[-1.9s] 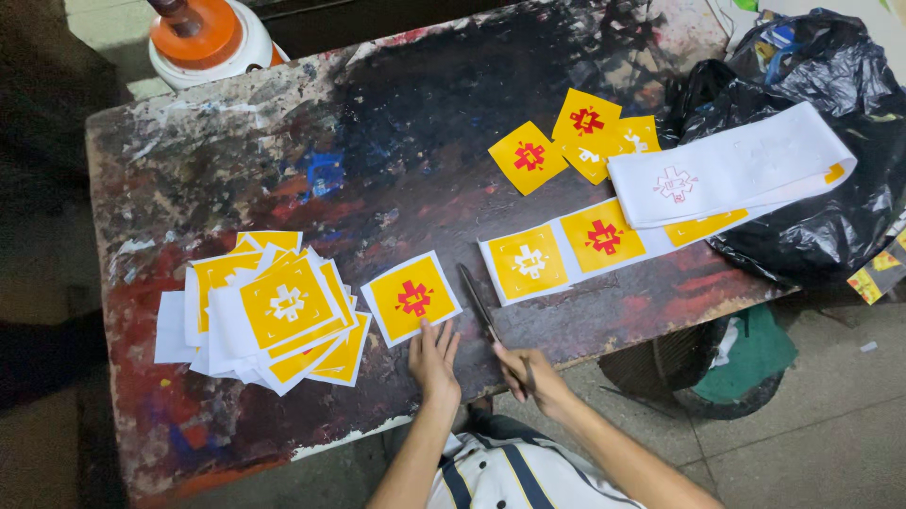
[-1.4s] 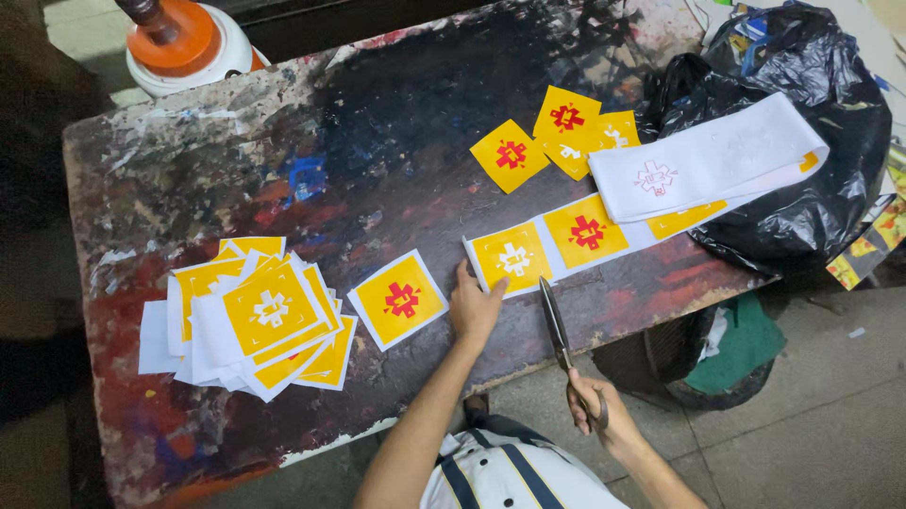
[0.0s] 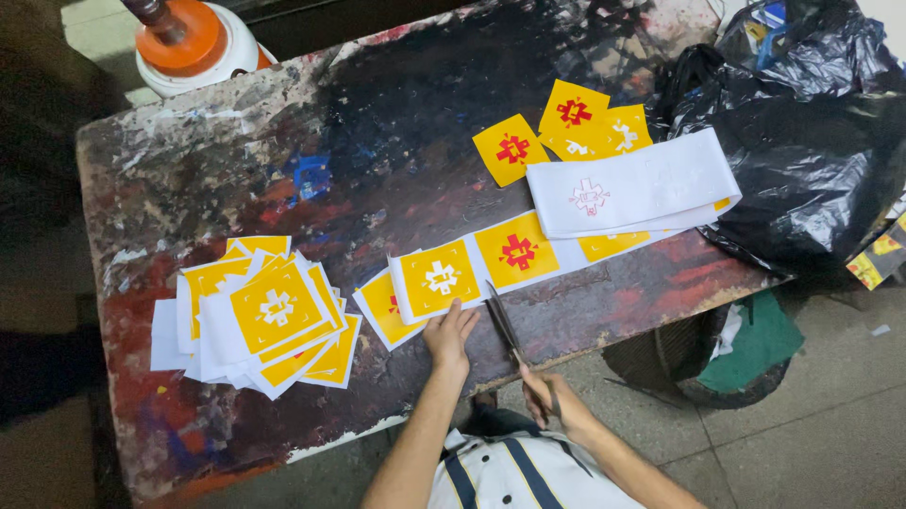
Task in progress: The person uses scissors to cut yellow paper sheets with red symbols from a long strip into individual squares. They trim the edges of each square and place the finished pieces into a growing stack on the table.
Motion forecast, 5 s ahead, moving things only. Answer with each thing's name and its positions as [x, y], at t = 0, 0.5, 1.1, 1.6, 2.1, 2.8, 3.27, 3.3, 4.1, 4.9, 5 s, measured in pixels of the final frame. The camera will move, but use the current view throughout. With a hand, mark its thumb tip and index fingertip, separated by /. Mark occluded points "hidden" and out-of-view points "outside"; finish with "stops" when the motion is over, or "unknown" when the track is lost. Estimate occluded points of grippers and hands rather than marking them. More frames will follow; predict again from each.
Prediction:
large metal scissors: [517, 356] [502, 336] [492, 301] [493, 309] [527, 340] [526, 343] [529, 350] [529, 350] [554, 360] [532, 376] [536, 381]
long folded strip of yellow printed squares: [583, 226] [583, 226] [583, 226] [583, 226] [583, 226] [583, 226] [583, 226] [583, 226] [570, 239] [552, 261] [582, 248]
white-bordered yellow square with red symbol: [386, 307] [386, 307] [386, 307] [386, 307] [412, 314] [381, 306] hidden hidden hidden hidden hidden
yellow square with white symbol: hidden hidden [442, 281] [442, 281] [411, 295] [366, 281] [271, 304] stops
left hand: [455, 305]/[455, 300] [457, 305]/[458, 300] [459, 305]/[460, 300] [459, 306]/[458, 301] [401, 328]/[363, 318] [353, 310]/[339, 304] [298, 312]/[245, 306] [314, 304]/[267, 293] [456, 277]/[441, 268] [645, 201]/[599, 160] [705, 208]/[663, 153]
right hand: [524, 367]/[531, 399] [506, 346]/[514, 378] [492, 309]/[501, 343] [486, 316]/[499, 344] [535, 352]/[545, 381] [533, 354]/[540, 384] [538, 365]/[546, 395] [539, 365]/[547, 395] [562, 377]/[571, 408] [542, 397]/[556, 426] [544, 395]/[557, 424]

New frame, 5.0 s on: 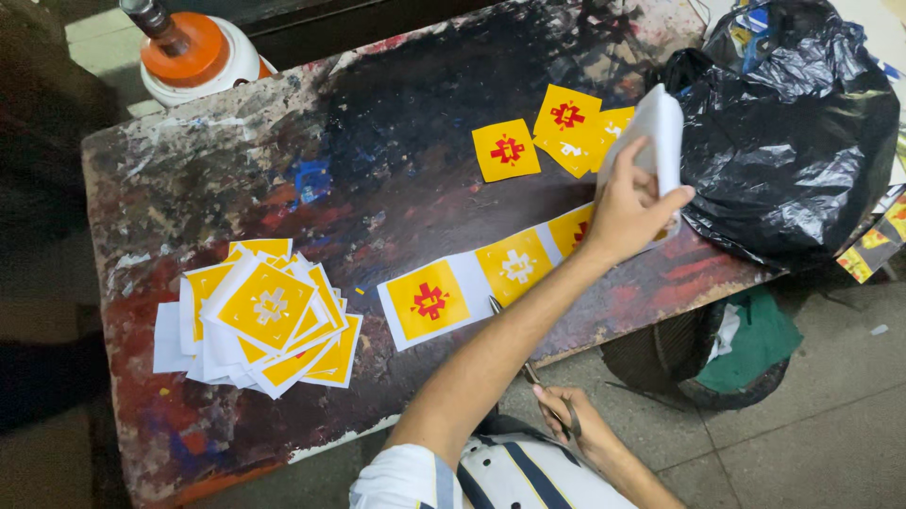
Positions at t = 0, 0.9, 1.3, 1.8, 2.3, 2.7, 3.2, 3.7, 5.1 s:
large metal scissors: [531, 375] [518, 378] [490, 350] [486, 345] [481, 336] [472, 313] [481, 318] [500, 345] [502, 352]
long folded strip of yellow printed squares: [566, 236] [626, 207] stops
yellow square with red symbol: hidden hidden hidden hidden hidden [424, 295] [403, 285] [404, 292] [420, 299]
left hand: [687, 197]/[647, 146] [464, 338]/[437, 288] [453, 329]/[447, 295] [452, 328]/[449, 296] [449, 325]/[448, 296] [451, 326]/[448, 295] [432, 309]/[429, 280] [450, 301]/[424, 278] [461, 328]/[434, 298]
right hand: [539, 388]/[553, 417] [542, 386]/[541, 426] [497, 363]/[508, 396] [492, 358]/[505, 389] [485, 350]/[500, 381] [473, 325]/[487, 354] [483, 331]/[496, 357] [507, 361]/[522, 389] [508, 366]/[523, 392]

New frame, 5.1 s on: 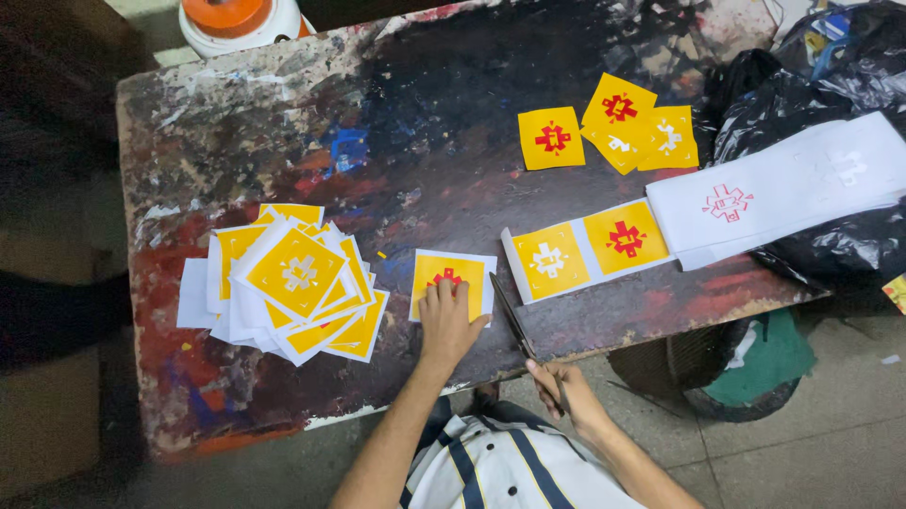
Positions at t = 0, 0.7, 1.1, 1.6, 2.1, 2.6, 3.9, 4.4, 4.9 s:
large metal scissors: [527, 348] [513, 350] [518, 354] [516, 357] [534, 378] [491, 352] [489, 326] [531, 348] [520, 352]
yellow square with red symbol: [450, 286] [434, 287] [434, 287] [433, 291] stops
left hand: [487, 319]/[463, 286] [463, 289]/[449, 286] [452, 298]/[444, 297] [451, 306]/[446, 274] [451, 304]/[438, 277] [457, 312]/[444, 277] [453, 315]/[449, 281] [480, 309]/[460, 296] [469, 306]/[455, 285]
right hand: [532, 363]/[544, 390] [516, 365]/[534, 392] [521, 370]/[539, 395] [521, 372]/[539, 397] [545, 393]/[559, 426] [492, 367]/[511, 391] [487, 340]/[505, 364] [535, 364]/[549, 393] [527, 366]/[542, 397]

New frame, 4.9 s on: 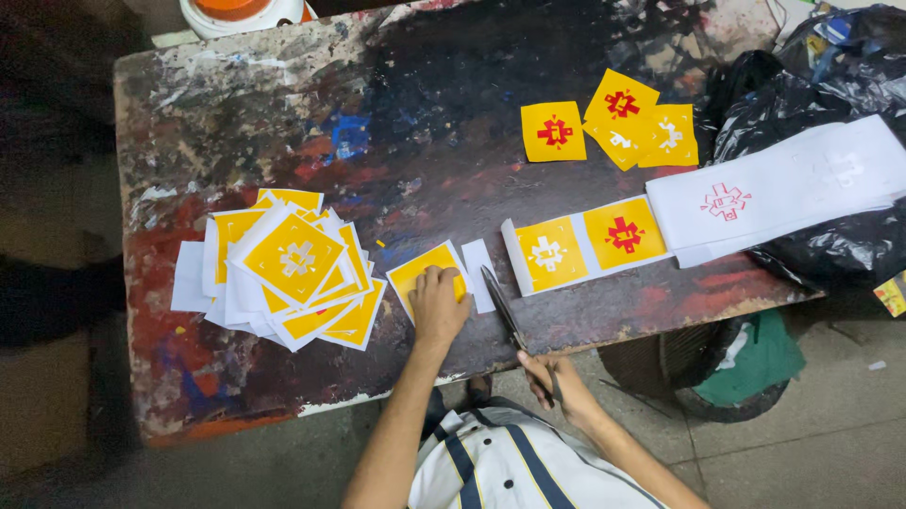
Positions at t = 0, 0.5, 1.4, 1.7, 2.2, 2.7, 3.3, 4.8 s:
large metal scissors: [517, 341] [509, 342] [516, 355] [496, 357] [475, 329] [476, 328] [468, 308] [513, 336]
left hand: [467, 294]/[453, 273] [460, 286]/[450, 283] [444, 284]/[434, 270] [441, 282]/[437, 277] [440, 285]/[432, 274] [442, 284]/[427, 270] [444, 287]/[438, 269] [473, 272]/[456, 271]
right hand: [523, 355]/[537, 385] [515, 358]/[532, 387] [519, 374]/[535, 400] [496, 375]/[508, 396] [471, 345]/[495, 368] [472, 342]/[496, 370] [467, 322]/[486, 347] [516, 352]/[533, 380]

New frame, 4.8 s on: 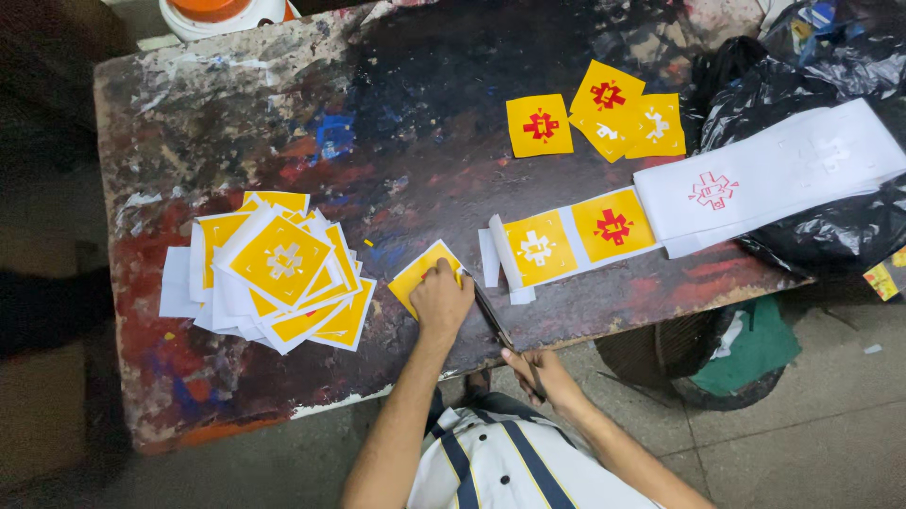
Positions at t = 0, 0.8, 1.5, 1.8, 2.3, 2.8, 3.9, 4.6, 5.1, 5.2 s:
large metal scissors: [503, 336] [508, 332] [501, 339] [501, 334] [514, 368] [482, 340] [475, 315] [521, 335] [505, 337] [498, 338]
yellow square with red symbol: [429, 280] [427, 283] [431, 280] [431, 278] [430, 280] [427, 280] [427, 282] [450, 267] [419, 271] [423, 271]
left hand: [461, 274]/[445, 273] [451, 274]/[442, 267] [453, 273]/[447, 255] [450, 279]/[441, 261] [449, 282]/[433, 261] [449, 281]/[432, 265] [452, 283]/[443, 265] [475, 304]/[467, 273] [441, 292]/[433, 284] [441, 292]/[434, 284]
right hand: [506, 352]/[524, 380] [513, 348]/[530, 378] [504, 350]/[520, 379] [503, 349]/[519, 376] [517, 389]/[533, 414] [478, 352]/[491, 380] [472, 332]/[488, 360] [527, 352]/[534, 384] [513, 354]/[525, 385] [507, 354]/[520, 387]

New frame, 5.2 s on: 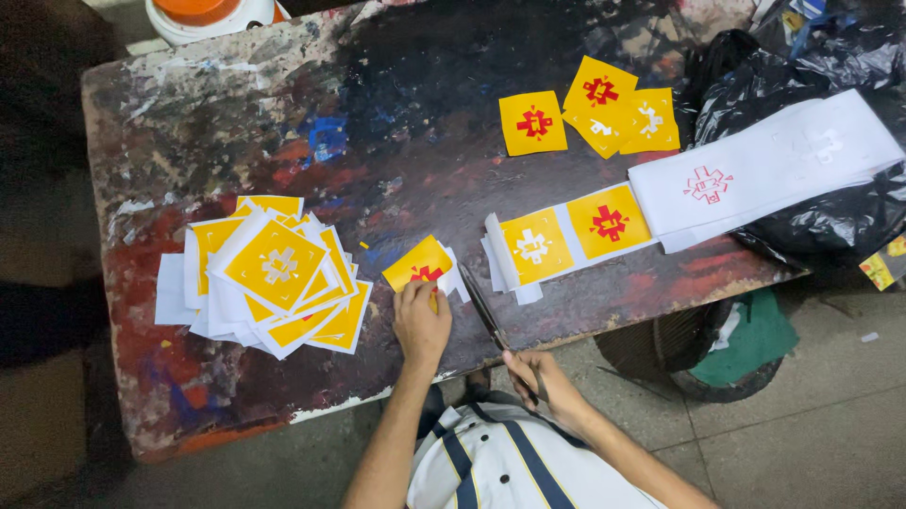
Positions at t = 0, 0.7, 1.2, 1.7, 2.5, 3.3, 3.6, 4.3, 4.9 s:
large metal scissors: [498, 336] [486, 338] [481, 341] [491, 343] [512, 354] [474, 335] [472, 332] [478, 325] [543, 357]
yellow square with red symbol: [422, 271] [413, 275] [410, 281] [406, 285] [402, 300] [395, 301] [392, 301] [386, 296] [457, 126]
left hand: [440, 293]/[433, 284] [436, 293]/[431, 295] [443, 289]/[433, 282] [440, 278]/[422, 284] [426, 299]/[416, 301] [423, 299]/[415, 300] [421, 300]/[413, 299] [410, 285]/[403, 289] [472, 154]/[459, 136]
right hand: [507, 353]/[521, 385] [495, 354]/[510, 384] [492, 354]/[506, 384] [494, 358]/[515, 385] [518, 375]/[545, 396] [469, 347]/[500, 367] [471, 348]/[502, 369] [485, 344]/[504, 366] [551, 377]/[568, 404]

